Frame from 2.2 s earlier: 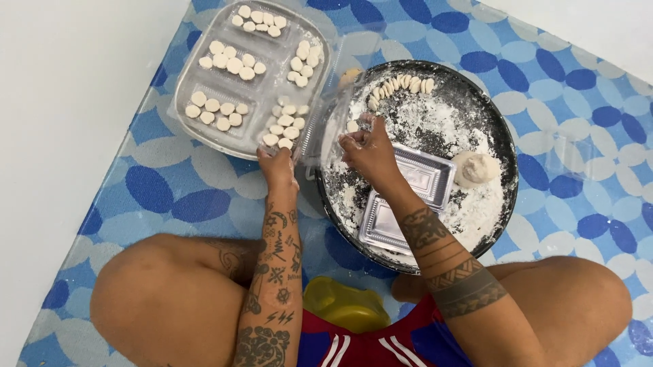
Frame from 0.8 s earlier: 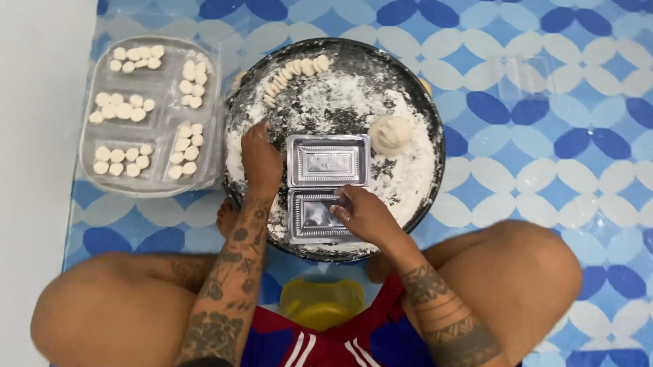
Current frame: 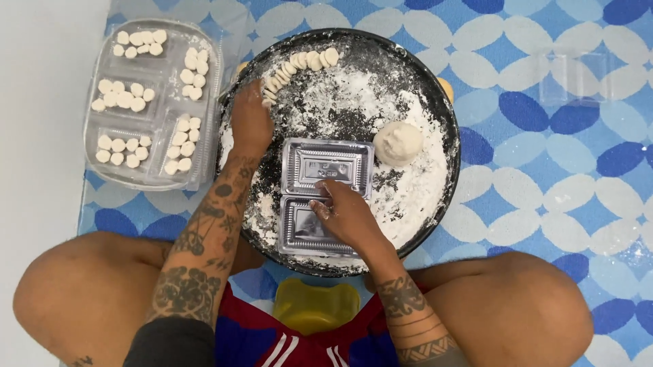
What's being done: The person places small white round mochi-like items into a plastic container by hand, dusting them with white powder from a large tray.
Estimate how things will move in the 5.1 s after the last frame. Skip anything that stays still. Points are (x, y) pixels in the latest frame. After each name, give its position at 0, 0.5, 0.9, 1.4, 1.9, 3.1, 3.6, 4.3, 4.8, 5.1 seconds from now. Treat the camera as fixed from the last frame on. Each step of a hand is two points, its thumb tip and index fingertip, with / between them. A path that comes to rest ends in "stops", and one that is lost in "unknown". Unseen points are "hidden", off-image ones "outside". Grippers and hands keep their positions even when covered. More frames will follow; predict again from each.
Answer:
small white dough disc: hidden hidden hidden hidden (265, 105) (326, 159) (297, 153) (298, 155) (304, 154) (304, 154)
left hand: (263, 108)/(261, 85) (275, 100)/(272, 79) (278, 97)/(275, 79) (277, 99)/(275, 91) (269, 116)/(264, 105) (322, 171)/(323, 159) (290, 149)/(288, 146) (289, 147)/(288, 154) (314, 170)/(314, 172) (331, 190)/(329, 185)
right hand: (312, 206)/(317, 190) (316, 197)/(319, 180) (319, 195)/(321, 178) (331, 196)/(335, 182) (324, 203)/(328, 189) (327, 164)/(320, 158) (321, 161)/(319, 160) (308, 159)/(309, 156) (326, 176)/(326, 173) (348, 181)/(343, 183)

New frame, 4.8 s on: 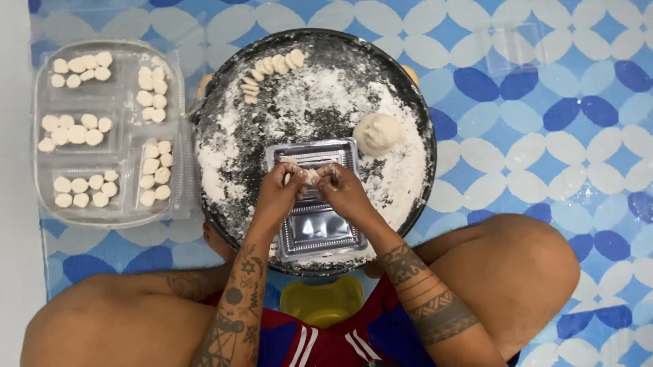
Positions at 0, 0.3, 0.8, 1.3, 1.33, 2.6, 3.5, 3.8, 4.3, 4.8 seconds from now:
small white dough disc: hidden hidden (301, 176) (308, 164) (308, 164) (303, 157) stops
small white dough disc: hidden (328, 181) (327, 178) (320, 169) (319, 169) (318, 158) stops
small white dough disc: hidden hidden hidden hidden hidden (310, 187) (336, 158) stops
left hand: (303, 175)/(303, 178) (324, 192)/(320, 188) (303, 177)/(301, 173) (306, 171)/(309, 166) (306, 171)/(310, 167) (318, 197)/(321, 181) (309, 171)/(304, 158) (314, 176)/(309, 159) stops
right hand: (316, 179)/(314, 177) (336, 180)/(330, 182) (332, 183)/(335, 180) (320, 178)/(321, 172) (320, 177)/(321, 171) (321, 184)/(319, 180) (340, 167)/(338, 163) (332, 166)/(334, 158) (325, 176)/(317, 163) (325, 181)/(320, 160)

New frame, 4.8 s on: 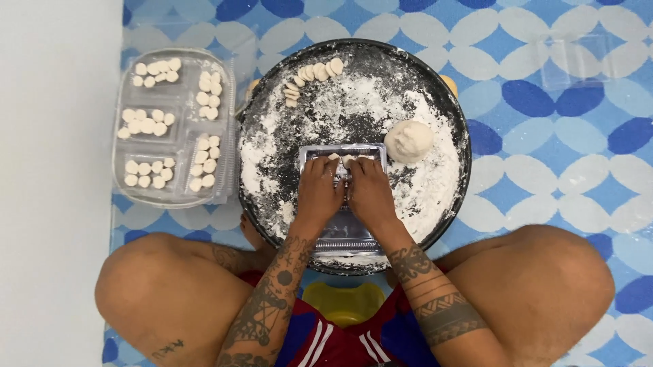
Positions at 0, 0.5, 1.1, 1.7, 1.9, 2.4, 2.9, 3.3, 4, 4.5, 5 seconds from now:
small white dough disc: hidden hidden hidden (301, 97) (309, 113) (318, 196) (332, 202) (327, 189) hidden hidden hidden
left hand: (343, 182)/(339, 162) (297, 143)/(285, 127) (290, 109)/(289, 89) (309, 105)/(297, 94) (308, 117)/(306, 115) (319, 186)/(329, 184) (346, 208)/(350, 202) (337, 197)/(342, 183) (322, 199)/(327, 182) (331, 206)/(340, 186) (329, 209)/(343, 190)
right hand: (353, 184)/(350, 163) (347, 190)/(347, 170) (347, 196)/(346, 176) (357, 193)/(357, 176) (359, 196)/(359, 178) (342, 191)/(338, 182) (344, 202)/(343, 195) (335, 188)/(341, 175) (341, 178)/(339, 167) (352, 178)/(356, 158) (360, 174)/(361, 160)

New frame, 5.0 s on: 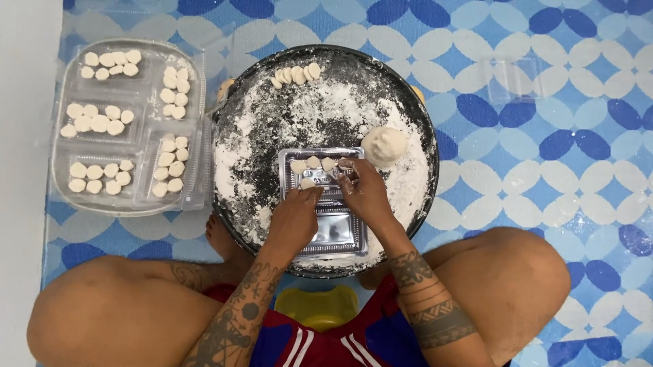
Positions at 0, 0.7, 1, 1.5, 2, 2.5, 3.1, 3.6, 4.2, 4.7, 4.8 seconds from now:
small white dough disc: hidden hidden hidden hidden (296, 186) (317, 197) (332, 189) stops
small white dough disc: hidden (313, 201) (313, 199) (305, 196) (290, 193) (306, 202) (301, 190) (321, 195) (333, 192) (343, 188) hidden
left hand: (310, 213)/(322, 193) (325, 203)/(324, 185) (324, 204)/(317, 178) (322, 194)/(313, 187) (297, 190)/(293, 179) (317, 201)/(317, 195) (312, 198)/(308, 179) (328, 205)/(324, 185) (316, 199)/(307, 188) (323, 203)/(308, 190) (325, 204)/(309, 190)
right hand: (341, 177)/(341, 163) (325, 199)/(328, 194) (318, 197)/(325, 187) (317, 189)/(322, 184) (322, 189)/(324, 180) (323, 199)/(324, 193) (336, 196)/(336, 192) (320, 203)/(323, 194) (346, 197)/(347, 194) (349, 196)/(342, 191) (348, 200)/(341, 192)

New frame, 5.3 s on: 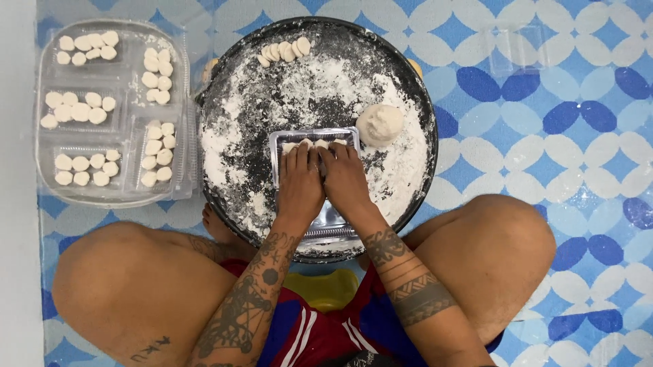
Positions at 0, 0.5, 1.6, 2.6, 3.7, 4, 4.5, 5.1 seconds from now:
left hand: (321, 177)/(315, 153) (321, 174)/(316, 152) (288, 178)/(271, 159) (287, 177)/(273, 158) (286, 177)/(272, 156) (324, 197)/(321, 186) (334, 249)/(332, 237) (331, 243)/(331, 236)
right hand: (327, 165)/(322, 149) (324, 170)/(320, 152) (352, 170)/(360, 152) (354, 169)/(364, 151) (356, 163)/(360, 151) (357, 166)/(363, 155) (364, 187)/(364, 185) (371, 204)/(368, 202)

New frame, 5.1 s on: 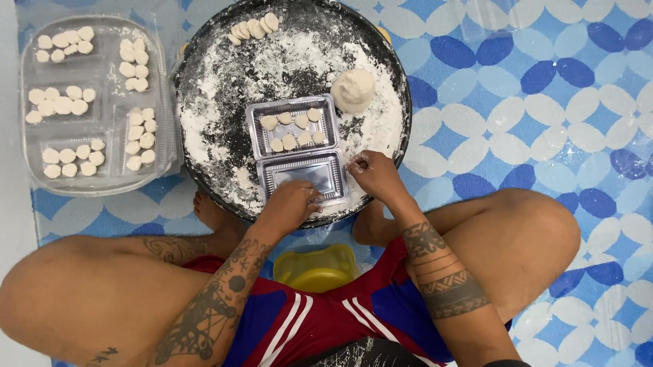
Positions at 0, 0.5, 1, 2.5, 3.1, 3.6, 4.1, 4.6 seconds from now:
clear plastic clamshell container: (297, 153) (297, 155) (297, 155) (297, 157) (306, 175) (283, 183) (133, 151) (78, 124)
small white dough disc: (268, 122) (268, 122) (268, 122) (269, 128) (266, 142) (233, 148) hidden hidden
small white dough disc: (285, 118) (285, 118) (285, 118) (288, 125) (285, 133) (255, 133) hidden hidden
small white dough disc: (302, 121) (302, 121) (302, 121) (305, 126) (303, 130) (277, 129) hidden hidden
small white dough disc: (314, 114) (314, 114) (314, 114) (319, 118) (317, 120) (289, 115) hidden hidden
small white dough disc: (276, 145) (276, 145) (276, 145) (281, 152) (285, 166) (255, 173) hidden hidden
small white dough disc: (290, 142) (290, 142) (290, 142) (294, 148) (296, 160) (269, 164) hidden hidden
small white dough disc: (304, 138) (304, 138) (304, 138) (310, 144) (311, 152) (288, 152) hidden hidden
small white dough disc: (318, 137) (318, 137) (318, 137) (325, 142) (326, 146) (304, 140) hidden hidden
left hand: (317, 210)/(318, 204) (320, 205)/(320, 198) (321, 191)/(320, 188) (313, 193)/(304, 173) (270, 157)/(262, 143) (243, 176)/(236, 146) (107, 138)/(89, 107) (65, 101)/(54, 94)
right hand: (352, 167)/(350, 168) (349, 169)/(349, 168) (354, 152)/(353, 156) (328, 142)/(323, 127) (325, 147)/(317, 128) (328, 139)/(320, 130) (299, 339)/(274, 299) (284, 237)/(274, 229)

